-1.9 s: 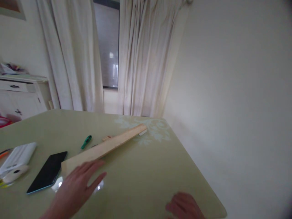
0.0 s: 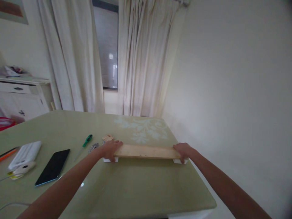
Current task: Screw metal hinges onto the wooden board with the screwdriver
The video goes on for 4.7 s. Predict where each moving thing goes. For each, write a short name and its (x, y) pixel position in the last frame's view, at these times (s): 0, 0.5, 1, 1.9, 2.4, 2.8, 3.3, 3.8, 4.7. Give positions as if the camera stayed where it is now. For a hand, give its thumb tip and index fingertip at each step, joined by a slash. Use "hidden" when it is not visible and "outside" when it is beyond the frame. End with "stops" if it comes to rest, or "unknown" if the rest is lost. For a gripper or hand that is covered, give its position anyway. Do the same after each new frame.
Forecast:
green-handled screwdriver: (86, 143) (86, 143) (92, 125) (173, 147) (147, 147) (152, 142) (153, 141) (161, 142) (152, 147)
small metal hinge: (93, 148) (93, 148) (93, 148) (93, 148) (93, 151) (91, 150) (94, 140) (136, 150) (139, 151)
right hand: (183, 163)/(175, 151) (165, 185)/(162, 178) (164, 178)/(162, 177) (175, 146)/(172, 144) (143, 153)/(142, 148) (145, 151)/(147, 140) (148, 150)/(149, 139) (155, 145)/(158, 142) (146, 150)/(147, 147)

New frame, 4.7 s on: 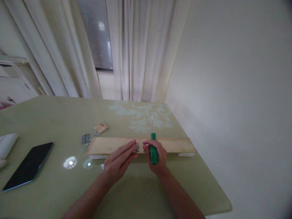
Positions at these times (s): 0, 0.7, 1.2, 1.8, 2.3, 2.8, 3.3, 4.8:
green-handled screwdriver: (154, 140) (155, 139) (164, 135) (161, 136) (163, 138) (164, 137) (164, 137) (167, 138)
small metal hinge: (136, 147) (135, 149) (143, 152) (143, 152) (142, 151) stops
left hand: (133, 154)/(137, 146) (130, 151)/(138, 151) (135, 156)/(143, 155) (140, 159)/(145, 156) (138, 154)/(140, 151) (138, 154)/(138, 150) (138, 153)/(138, 151) (115, 134)/(114, 132)
right hand: (145, 146)/(146, 143) (147, 146)/(148, 142) (155, 140)/(157, 137) (153, 142)/(154, 138) (156, 143)/(162, 133) (161, 139)/(164, 134) (161, 139)/(163, 134) (165, 138)/(166, 134)

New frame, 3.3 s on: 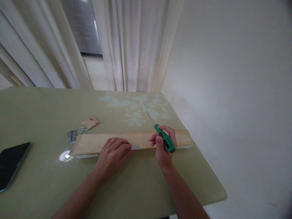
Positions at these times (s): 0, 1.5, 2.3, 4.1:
green-handled screwdriver: (161, 133) (164, 134) (163, 139) hidden
left hand: (132, 150)/(131, 147) (103, 131)/(102, 129) (73, 135)/(75, 136) (128, 128)/(135, 129)
right hand: (157, 136)/(159, 128) (162, 135)/(163, 129) (166, 142)/(163, 134) unknown

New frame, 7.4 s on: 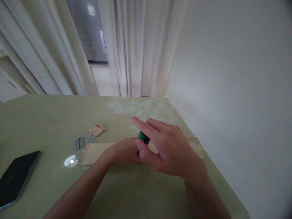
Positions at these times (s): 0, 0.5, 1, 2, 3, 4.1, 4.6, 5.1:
green-handled screwdriver: (143, 138) (143, 139) (142, 142) (141, 148) (143, 146) (145, 144) (144, 145) (147, 149)
small metal screw: hidden hidden (139, 161) (132, 166) (140, 164) stops
right hand: (138, 142)/(132, 122) (140, 137)/(134, 115) (141, 137)/(130, 117) (136, 140)/(139, 131) (139, 141)/(132, 129) (139, 140)/(142, 137) (139, 142)/(136, 136) (145, 145)/(139, 134)

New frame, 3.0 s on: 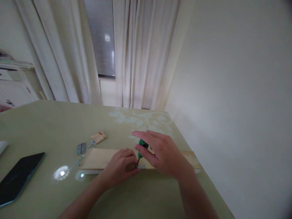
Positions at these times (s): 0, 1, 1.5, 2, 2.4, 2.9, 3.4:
right hand: (138, 145)/(133, 135) (138, 144)/(140, 143) (138, 146)/(136, 141) (143, 150)/(138, 139) (143, 143)/(140, 135) (140, 151)/(132, 138) (137, 139)/(136, 135)

